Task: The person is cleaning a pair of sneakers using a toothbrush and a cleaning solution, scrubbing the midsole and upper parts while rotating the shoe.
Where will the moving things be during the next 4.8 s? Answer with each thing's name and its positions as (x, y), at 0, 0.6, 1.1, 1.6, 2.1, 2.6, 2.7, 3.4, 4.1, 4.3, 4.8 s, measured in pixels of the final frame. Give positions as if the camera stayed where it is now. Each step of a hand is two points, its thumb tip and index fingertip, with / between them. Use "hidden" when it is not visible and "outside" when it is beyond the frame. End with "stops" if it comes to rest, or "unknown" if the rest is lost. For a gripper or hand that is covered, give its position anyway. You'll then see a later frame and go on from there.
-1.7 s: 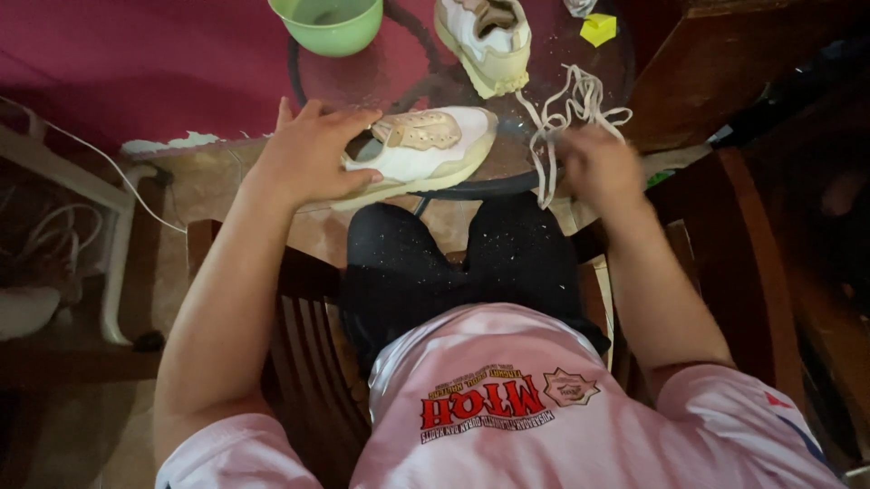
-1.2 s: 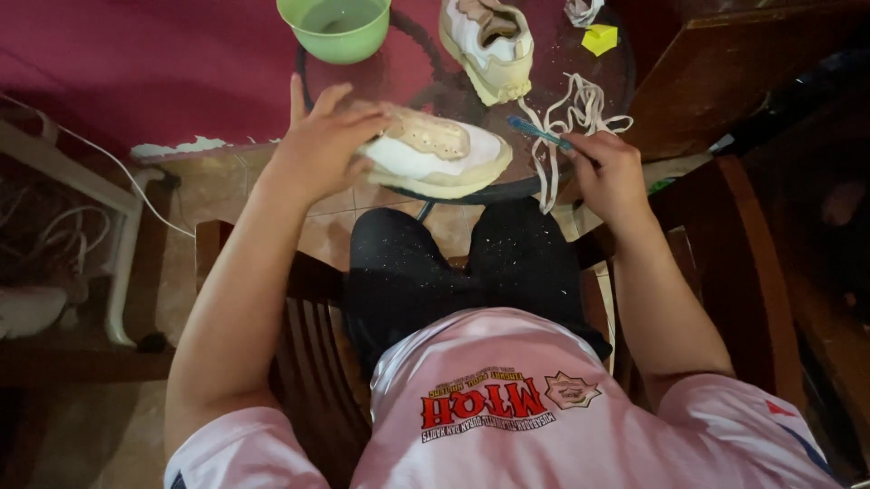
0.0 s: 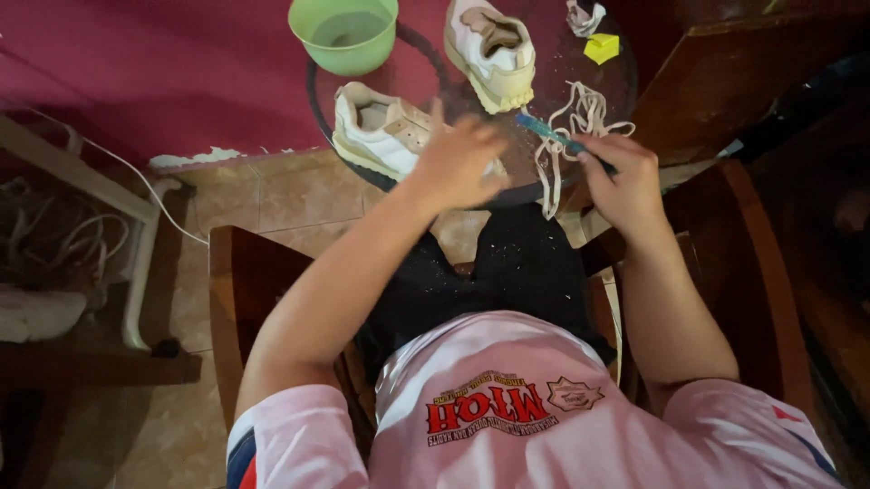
white and beige sneaker: (409, 140) (423, 118) (422, 125) (425, 138) (417, 139) (424, 136) (425, 135) (428, 141) (437, 138) (431, 137) (431, 129)
blue toothbrush: (563, 140) (553, 146) (524, 165) (479, 189) (483, 192) (448, 198) (439, 195) (445, 172) (413, 189) (471, 171) (460, 171)
left hand: (507, 184)/(507, 148) (473, 201)/(483, 196) (444, 198)/(445, 181) (391, 217)/(396, 193) (403, 232)/(373, 178) (394, 207)/(369, 174) (389, 209)/(367, 175) (370, 198)/(362, 169) (383, 203)/(378, 162) (379, 199)/(372, 161) (375, 173)/(366, 161)
right hand: (579, 154)/(571, 139) (571, 160)/(563, 145) (540, 173)/(532, 162) (495, 205)/(484, 198) (498, 207)/(489, 196) (474, 212)/(466, 198) (473, 202)/(462, 193) (477, 184)/(462, 170) (456, 199)/(433, 190) (497, 184)/(480, 170) (484, 185)/(470, 173)

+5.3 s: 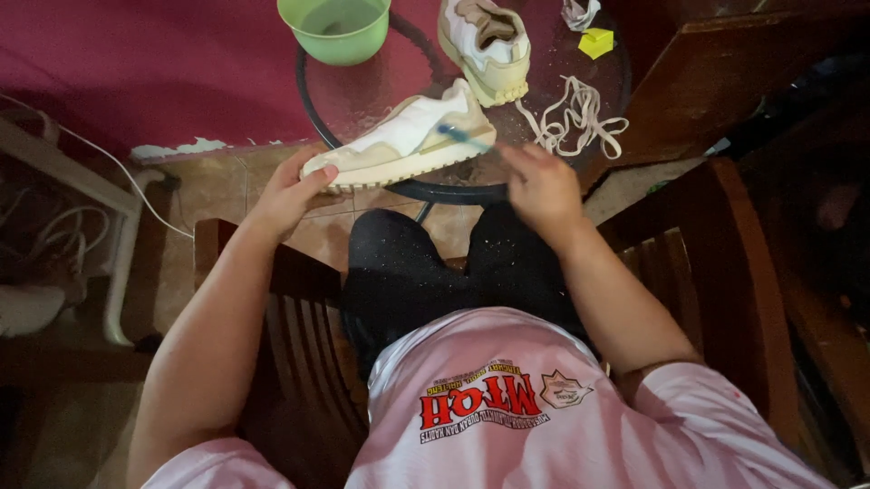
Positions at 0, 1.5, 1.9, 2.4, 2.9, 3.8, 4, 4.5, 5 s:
blue toothbrush: (481, 144) (514, 153) (538, 137) (521, 134) (512, 139) (519, 139) (514, 140) (514, 134) (514, 128)
left hand: (339, 168)/(336, 161) (331, 176)/(331, 159) (331, 176)/(332, 158) (335, 177)/(335, 160) (337, 180)/(337, 165) (341, 177)/(337, 156) (342, 175)/(338, 155) (345, 180)/(343, 160) (347, 189)/(345, 165)
right hand: (504, 174)/(495, 160) (534, 162)/(532, 149) (557, 149)/(555, 138) (536, 154)/(535, 143) (527, 163)/(527, 155) (530, 166)/(535, 156) (523, 169)/(526, 162) (524, 162)/(526, 153) (529, 150)/(528, 141)

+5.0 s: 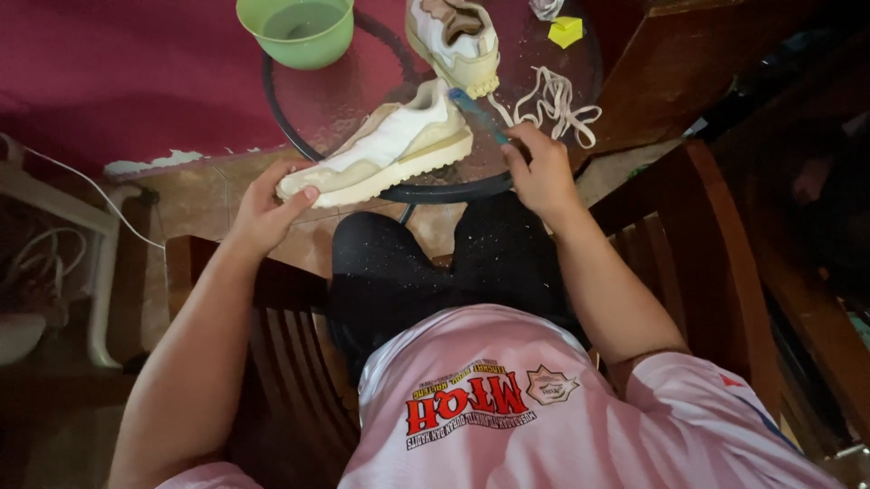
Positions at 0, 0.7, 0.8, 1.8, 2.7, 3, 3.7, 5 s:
blue toothbrush: (485, 121) (517, 128) (508, 130) (482, 141) (473, 160) (521, 135) (441, 188) (434, 187)
right hand: (502, 142)/(501, 133) (546, 139)/(539, 130) (539, 139)/(528, 128) (513, 141)/(495, 134) (505, 158)/(490, 157) (546, 145)/(536, 134) (457, 202)/(449, 191) (450, 202)/(443, 189)

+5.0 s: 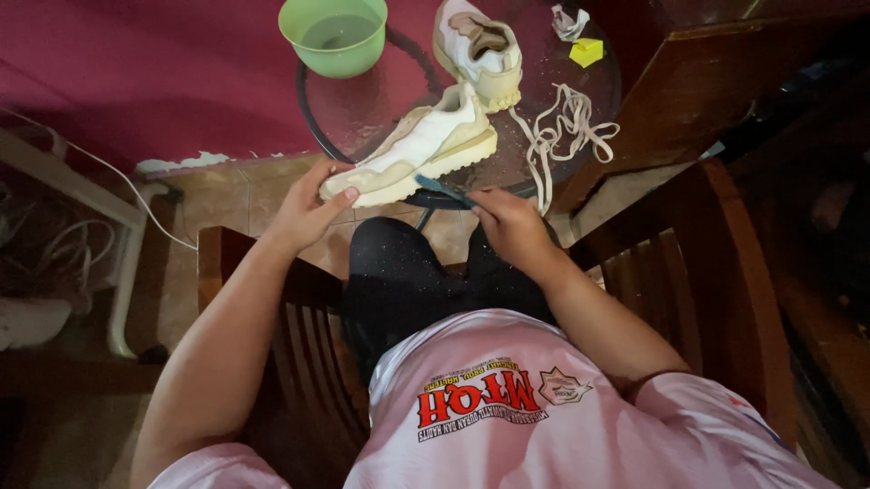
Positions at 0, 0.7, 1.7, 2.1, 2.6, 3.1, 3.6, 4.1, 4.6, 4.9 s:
blue toothbrush: (455, 194) (466, 191) (517, 168) (497, 180) (494, 171) (469, 193) (509, 163) (524, 162) (454, 200) (406, 213)
right hand: (470, 210)/(465, 197) (482, 204)/(475, 193) (537, 184)/(531, 171) (513, 193)/(508, 181) (516, 184)/(510, 176) (484, 205)/(476, 195) (529, 179)/(523, 168) (540, 179)/(537, 167) (473, 206)/(464, 197) (433, 216)/(425, 211)

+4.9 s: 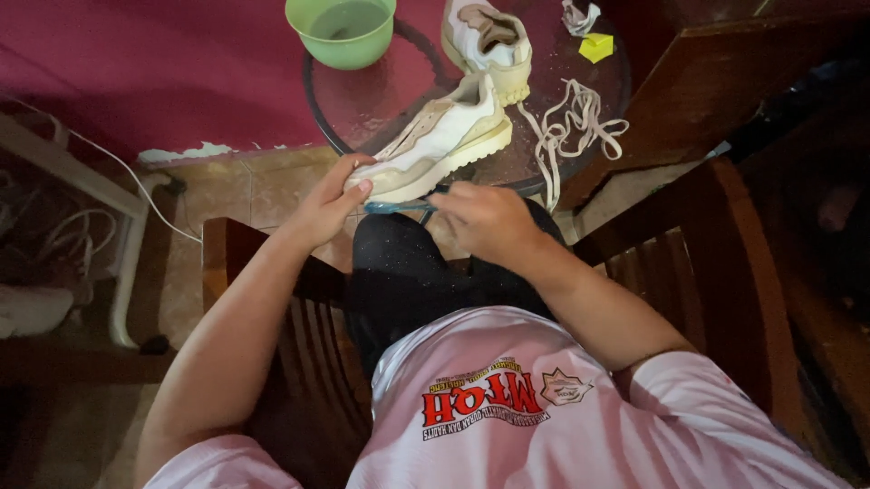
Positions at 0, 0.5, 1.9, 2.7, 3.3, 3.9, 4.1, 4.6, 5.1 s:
white and beige sneaker: (435, 144) (436, 144) (429, 150) (425, 143) (419, 139) (414, 137) (411, 141) stops
blue toothbrush: (413, 206) (473, 199) (532, 163) (558, 153) (541, 169) (500, 188) (530, 167) (511, 180) (507, 191)
left hand: (369, 182)/(376, 160) (368, 183)/(376, 161) (362, 176)/(362, 153) (368, 177)/(333, 130) (382, 190)/(357, 143) (439, 194)/(445, 145) (439, 194)/(438, 152) (430, 186)/(431, 171) (425, 183)/(422, 181)
right hand: (441, 210)/(433, 205) (495, 208)/(488, 200) (545, 174)/(539, 162) (573, 167)/(567, 157) (562, 178)/(558, 170) (529, 190)/(520, 189) (565, 171)/(552, 164) (533, 177)/(523, 171) (524, 191)/(514, 183)

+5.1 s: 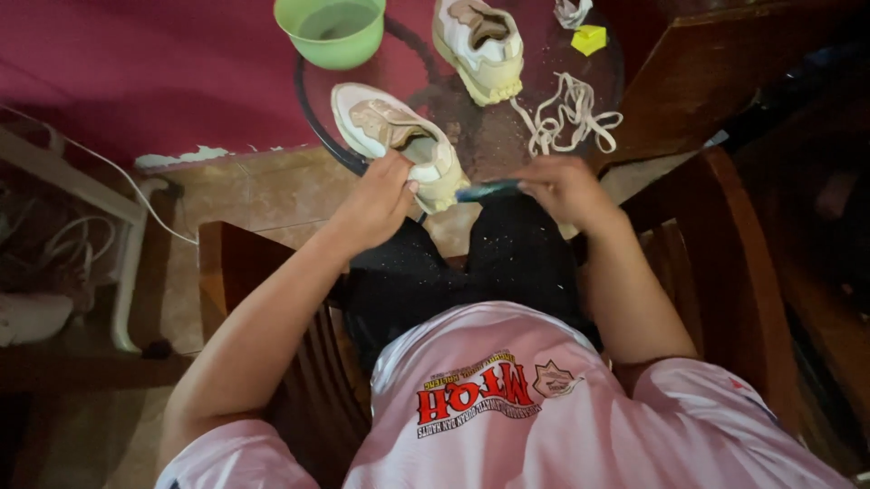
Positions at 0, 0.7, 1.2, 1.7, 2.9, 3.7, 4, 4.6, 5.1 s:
white and beige sneaker: (401, 143) (405, 145) (403, 151) (405, 157) (413, 157) (402, 155) (397, 153) (399, 154) (406, 142)
blue toothbrush: (500, 186) (485, 205) (501, 187) (482, 180) (470, 186) (511, 140) (504, 148) (523, 120) (493, 191)
left hand: (417, 181)/(415, 179) (429, 188)/(411, 176) (416, 205)/(384, 181) (396, 197)/(365, 177) (382, 186)/(356, 163) (356, 181)/(341, 159) (354, 182)/(341, 156) (352, 185)/(341, 153) (384, 178)/(353, 164)
right hand: (518, 186)/(507, 179) (506, 206)/(496, 200) (523, 195)/(513, 188) (507, 186)/(496, 179) (496, 197)/(485, 190) (530, 152)/(522, 147) (521, 158)/(515, 148) (542, 136)/(536, 129) (510, 198)/(501, 190)

